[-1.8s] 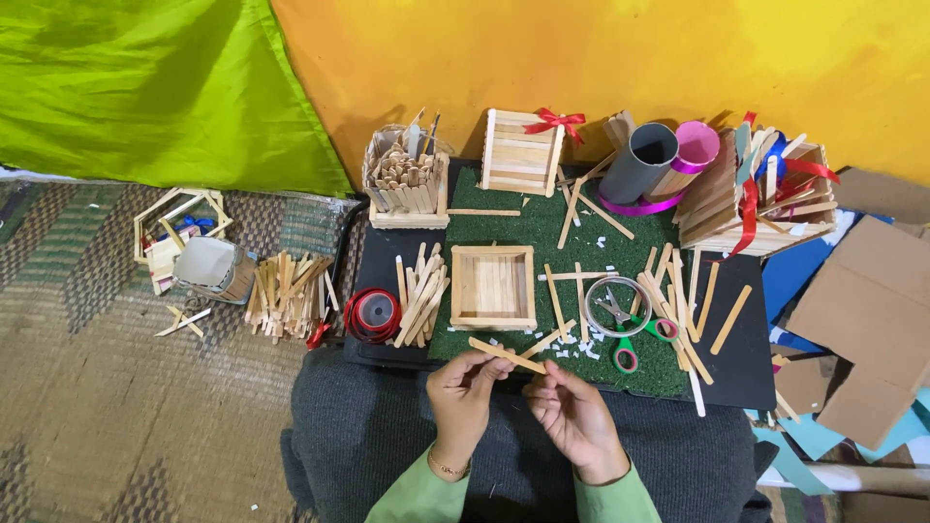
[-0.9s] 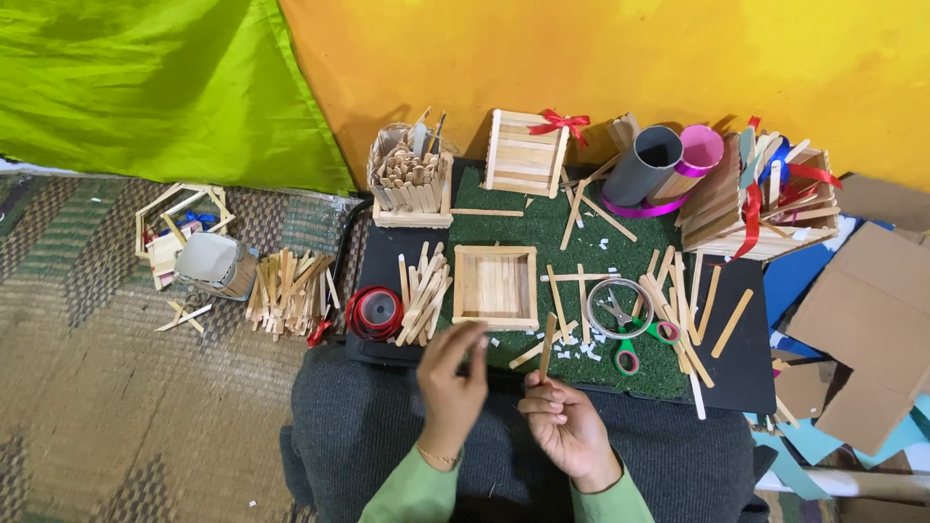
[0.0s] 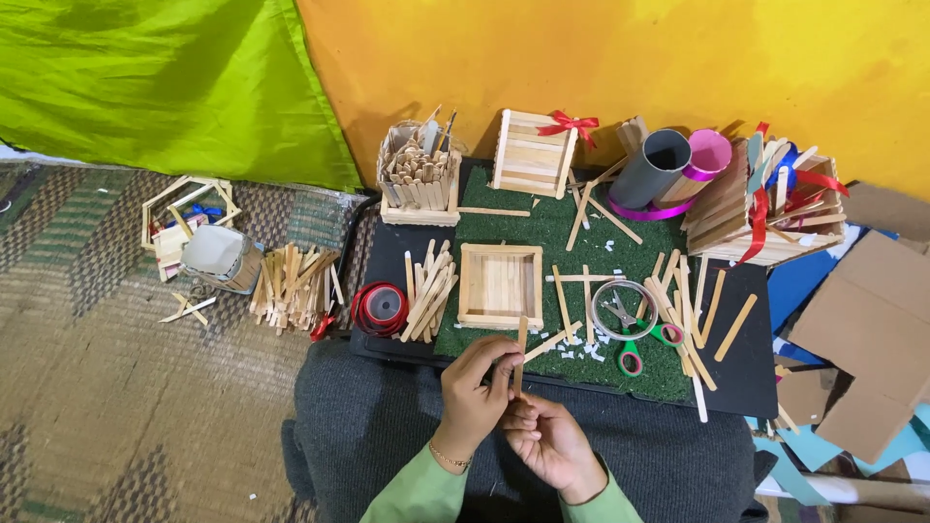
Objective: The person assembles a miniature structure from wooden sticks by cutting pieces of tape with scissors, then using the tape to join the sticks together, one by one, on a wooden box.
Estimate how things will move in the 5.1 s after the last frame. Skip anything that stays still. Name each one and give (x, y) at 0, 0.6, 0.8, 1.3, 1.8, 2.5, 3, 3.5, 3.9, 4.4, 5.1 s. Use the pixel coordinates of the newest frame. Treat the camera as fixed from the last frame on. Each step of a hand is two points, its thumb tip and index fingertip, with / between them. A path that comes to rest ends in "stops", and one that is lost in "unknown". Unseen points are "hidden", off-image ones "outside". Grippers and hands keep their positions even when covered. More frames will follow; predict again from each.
left hand: (516, 360)/(516, 347) (511, 359)/(509, 345) (512, 360)/(512, 351) (510, 358)/(509, 348) (509, 359)/(509, 351) (509, 359)/(509, 348) (510, 362)/(497, 343) (504, 358)/(507, 342) (505, 339)/(507, 333) (508, 343)/(509, 342) (513, 347)/(513, 353)
right hand: (526, 397)/(515, 394) (525, 398)/(515, 394) (524, 398)/(513, 396) (526, 396)/(515, 394) (528, 396)/(516, 395) (532, 390)/(517, 397) (525, 407)/(525, 414) (531, 398)/(527, 383) (528, 361)/(524, 344) (525, 357)/(524, 350) (515, 362)/(516, 362)

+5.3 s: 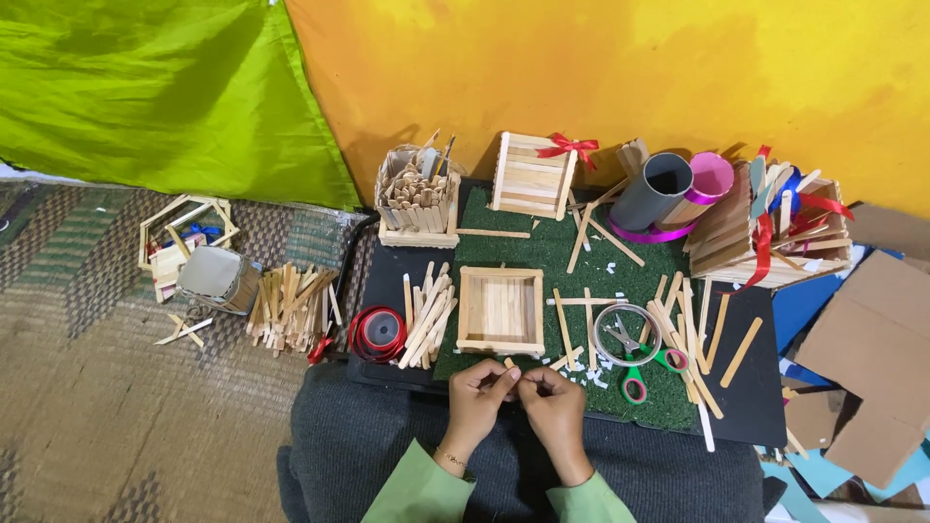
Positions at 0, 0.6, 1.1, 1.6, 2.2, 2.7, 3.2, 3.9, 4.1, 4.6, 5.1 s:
right hand: (526, 383)/(521, 387) (521, 393)/(524, 381) (521, 389)/(525, 389) (517, 392)/(528, 394) (525, 391)/(524, 382) (519, 391)/(522, 392) stops

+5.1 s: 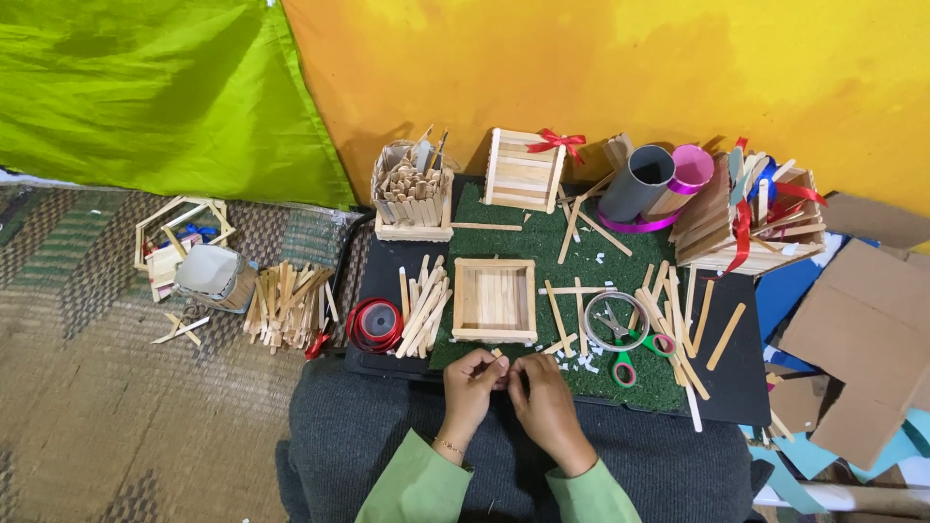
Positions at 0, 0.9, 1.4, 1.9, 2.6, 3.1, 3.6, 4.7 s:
wooden craft stick: (507, 369) (518, 363) (497, 370) (508, 374) (502, 373) (504, 371) (513, 368) (545, 300)
left hand: (503, 364)/(504, 368) (491, 351)/(498, 337) (523, 374)/(521, 367) (531, 383)/(532, 373) (527, 379)/(526, 373) (528, 383)/(527, 370) (511, 370)/(507, 349) (465, 313)/(466, 305)
right hand: (513, 381)/(516, 373) (544, 391)/(547, 378) (543, 397)/(544, 378) (538, 408)/(538, 402) (547, 395)/(549, 387) (589, 381)/(592, 337) (556, 390)/(546, 387) (561, 347)/(561, 332)

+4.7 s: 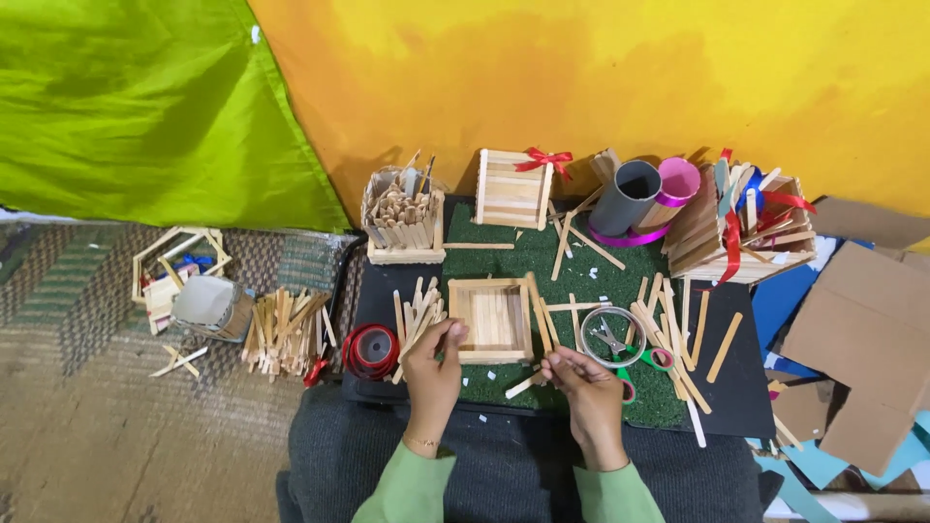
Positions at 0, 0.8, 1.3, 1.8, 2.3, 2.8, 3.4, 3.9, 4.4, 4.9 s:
left hand: (459, 331)/(460, 323) (527, 283)/(528, 280) (521, 281)/(527, 276) (519, 287)/(532, 279) (525, 285)/(534, 288) (523, 284)/(534, 289) (522, 284)/(533, 290) (525, 284)/(532, 281) (493, 281)/(508, 267) (456, 352)/(450, 337)
right hand: (558, 362)/(557, 347) (545, 362)/(548, 362) (554, 361)/(564, 368) (547, 362)/(562, 374) (536, 359)/(548, 369) (533, 359)/(532, 354) (532, 360)/(531, 356) (531, 361)/(531, 358) (552, 366)/(546, 351) (568, 383)/(575, 365)

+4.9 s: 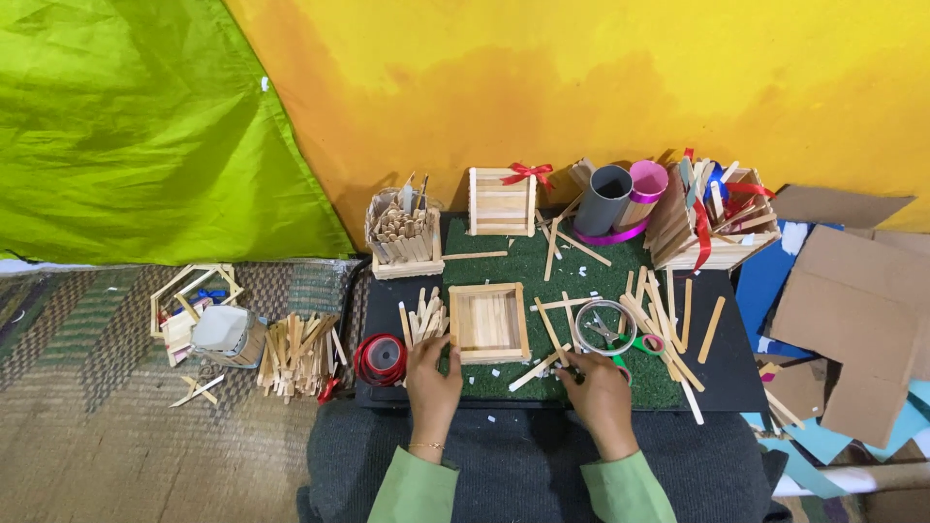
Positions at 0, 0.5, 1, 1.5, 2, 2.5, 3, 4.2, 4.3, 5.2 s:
wooden craft stick with white tape: (552, 331) (559, 322) (535, 342) (524, 353) (528, 356) (529, 355) (526, 355) (555, 364) (557, 369) (523, 367)
left hand: (456, 353)/(449, 340) (465, 374)/(453, 348) (548, 369)/(532, 339) (536, 358)/(536, 354) (542, 363)/(541, 361) (545, 361)/(542, 363) (540, 358)/(537, 360) (541, 378)/(556, 370) (542, 384)/(553, 376) (541, 370)/(546, 379)
right hand: (563, 374)/(568, 356) (584, 363)/(584, 353) (575, 366)/(574, 355) (577, 370)/(574, 349) (559, 384)/(557, 374) (557, 384)/(562, 379) (567, 373)/(570, 365) (575, 364)/(573, 345) (582, 364)/(579, 343) (565, 386)/(559, 373)

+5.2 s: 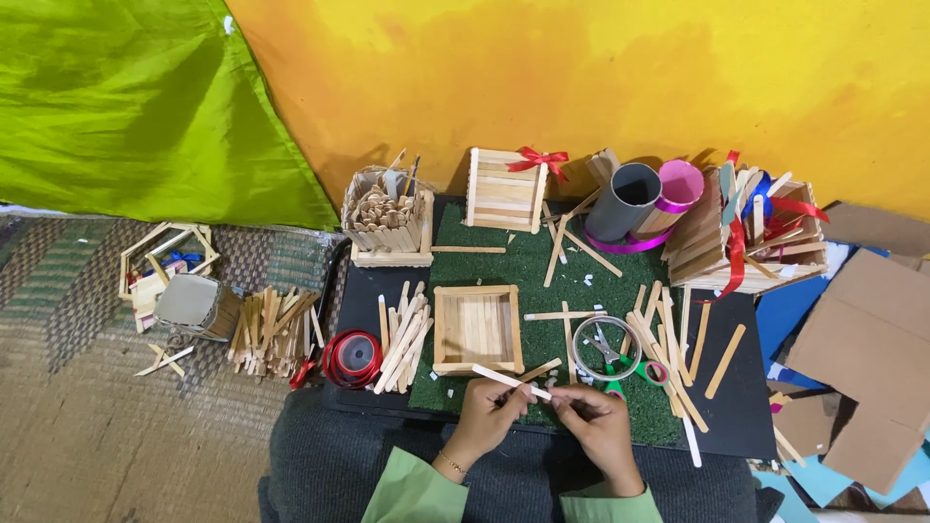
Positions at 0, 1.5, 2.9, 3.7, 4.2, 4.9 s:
wooden craft stick with white tape: (511, 381) (505, 379) (438, 323) stops
left hand: (530, 391)/(535, 401) (521, 385)/(525, 391) (437, 323)/(433, 319) stops
right hand: (555, 407)/(551, 392) (549, 401)/(547, 389) (529, 408)/(526, 401) stops

